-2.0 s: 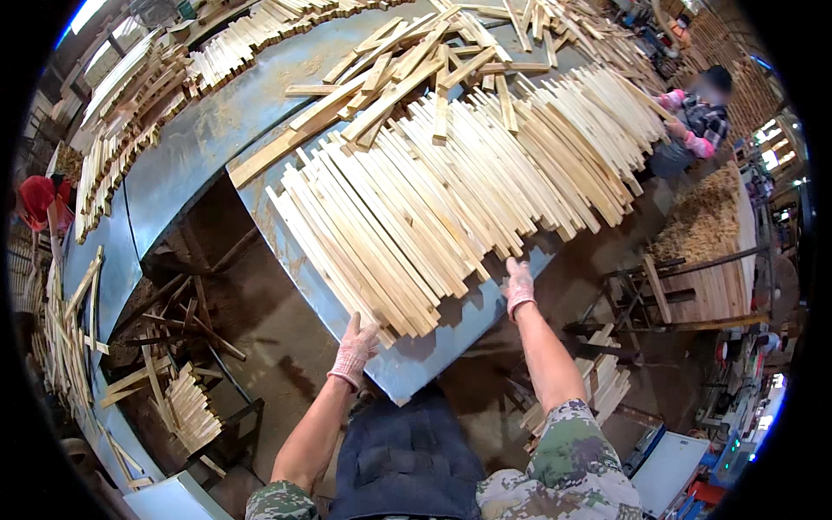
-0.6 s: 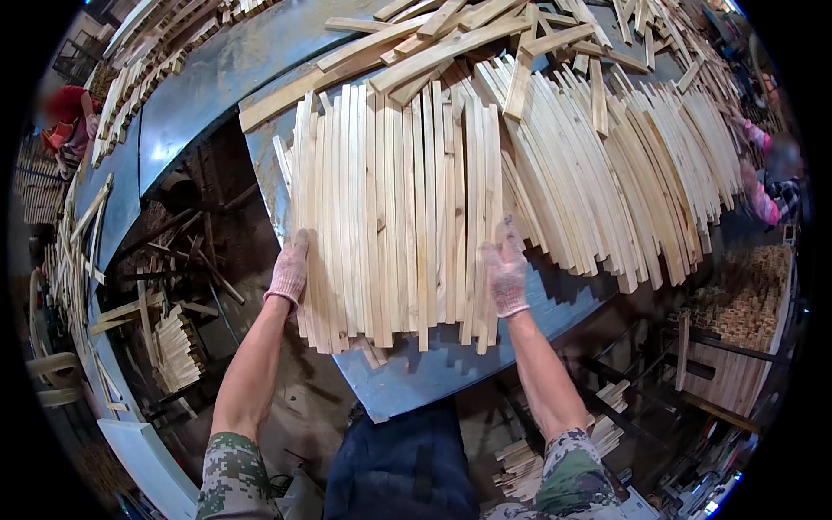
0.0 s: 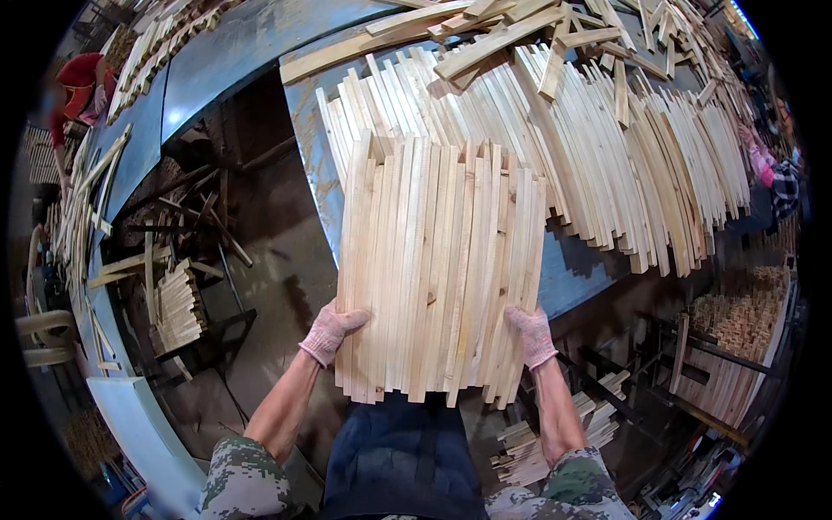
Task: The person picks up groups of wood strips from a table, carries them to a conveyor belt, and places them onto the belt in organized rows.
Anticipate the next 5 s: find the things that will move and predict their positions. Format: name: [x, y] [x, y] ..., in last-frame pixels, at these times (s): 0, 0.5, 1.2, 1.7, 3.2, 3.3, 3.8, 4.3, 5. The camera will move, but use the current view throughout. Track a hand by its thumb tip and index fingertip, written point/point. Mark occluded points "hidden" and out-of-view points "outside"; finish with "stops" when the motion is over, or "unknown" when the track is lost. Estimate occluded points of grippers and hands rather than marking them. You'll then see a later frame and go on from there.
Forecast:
bundle of pale wood strips: [439, 270] [377, 309] [204, 505] outside outside stops
left hand: [367, 313]/[366, 300] [315, 379]/[310, 356] outside outside outside outside outside outside outside
right hand: [507, 309]/[512, 294] [496, 330]/[492, 305] [200, 478]/[195, 457] [189, 503]/[185, 490] [168, 481]/[168, 468] [167, 480]/[166, 467] outside/[166, 518] outside outside

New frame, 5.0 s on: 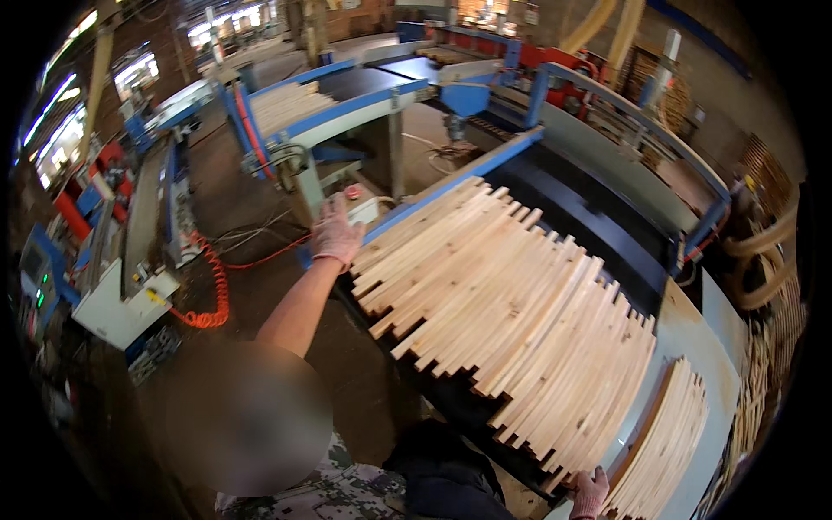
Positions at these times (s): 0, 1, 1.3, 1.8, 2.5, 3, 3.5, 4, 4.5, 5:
left hand: [359, 224]/[340, 195] [368, 228]/[343, 194] [368, 227]/[342, 191] [360, 230]/[343, 195] [415, 302]/[417, 284] [525, 446]/[539, 430] [600, 466]/[611, 432] [618, 448]/[621, 418] [623, 450]/[623, 419] [626, 449]/[626, 417]
right hand: [583, 472]/[598, 466] [599, 474]/[629, 453] [599, 469]/[601, 466] [597, 495]/[605, 498] [594, 502]/[614, 496] [610, 502]/[633, 491] [666, 496]/[681, 494] [676, 458]/[667, 466] [675, 455]/[666, 465] [678, 456]/[671, 457]

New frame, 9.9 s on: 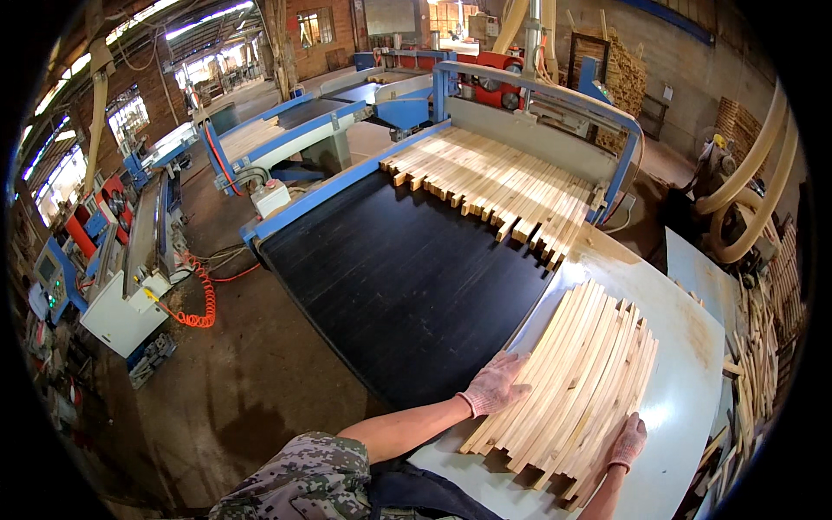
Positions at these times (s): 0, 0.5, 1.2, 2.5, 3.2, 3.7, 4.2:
right hand: [637, 412]/[627, 425] [636, 412]/[627, 421] [629, 415]/[635, 413] [631, 412]/[640, 413] [632, 416]/[639, 412] [638, 408]/[627, 413] [639, 416]/[631, 421]

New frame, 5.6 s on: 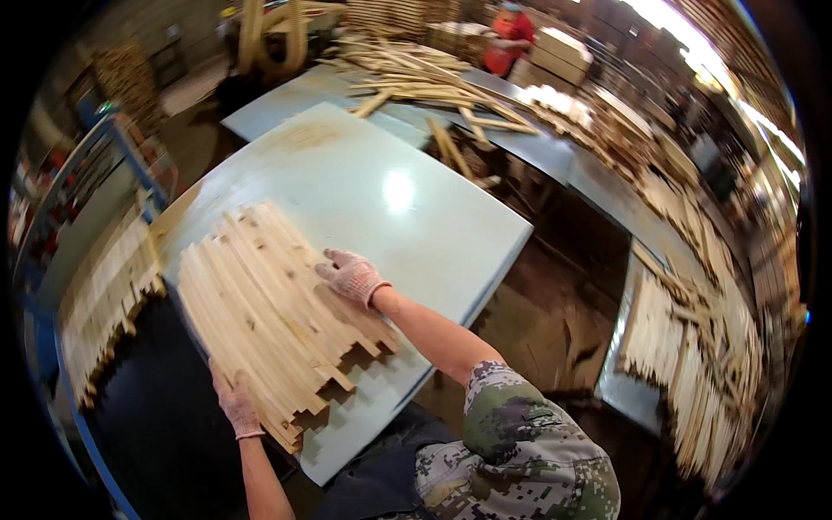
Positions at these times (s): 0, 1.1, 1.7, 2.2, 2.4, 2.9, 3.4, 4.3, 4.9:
left hand: [238, 375]/[214, 359] [423, 405]/[422, 377] [545, 316]/[539, 309] [567, 215]/[563, 218] [583, 215]/[577, 219] [517, 244]/[512, 243] [530, 223]/[529, 226] [564, 162]/[559, 165] [599, 121]/[589, 122]
right hand: [323, 265]/[329, 253] [474, 460]/[472, 470] [535, 407]/[530, 412] [573, 370]/[577, 374] [581, 352]/[578, 354] [588, 310]/[583, 316] [597, 254]/[590, 257] [615, 183]/[613, 185] [642, 149]/[640, 152]

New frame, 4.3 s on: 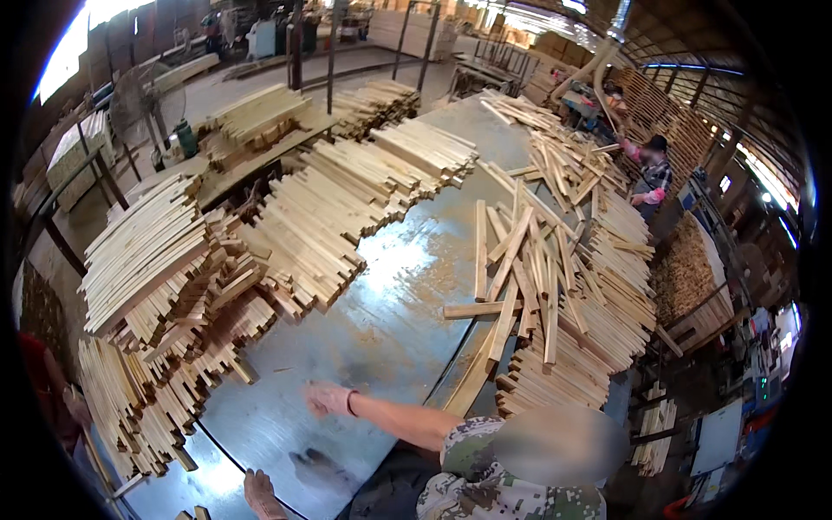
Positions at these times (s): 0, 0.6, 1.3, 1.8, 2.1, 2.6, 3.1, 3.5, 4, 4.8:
crosswise layered stack of wood strips: [150, 253] [150, 253] [147, 264] [150, 275] [160, 292] [171, 303] [167, 297] [165, 295] [171, 300] [173, 350]
left hand: [253, 478]/[250, 469] [164, 394]/[161, 394] [142, 319]/[135, 322] [134, 343]/[127, 341] [143, 374]/[142, 368] [131, 364]/[131, 355] [140, 364]/[140, 353] [143, 362]/[141, 350] [136, 359]/[142, 353] [177, 449]/[179, 438]
right hand: [298, 391]/[304, 401] [232, 273]/[236, 268] [210, 260]/[222, 258] [194, 294]/[203, 294] [208, 332]/[215, 329] [244, 330]/[237, 330] unknown

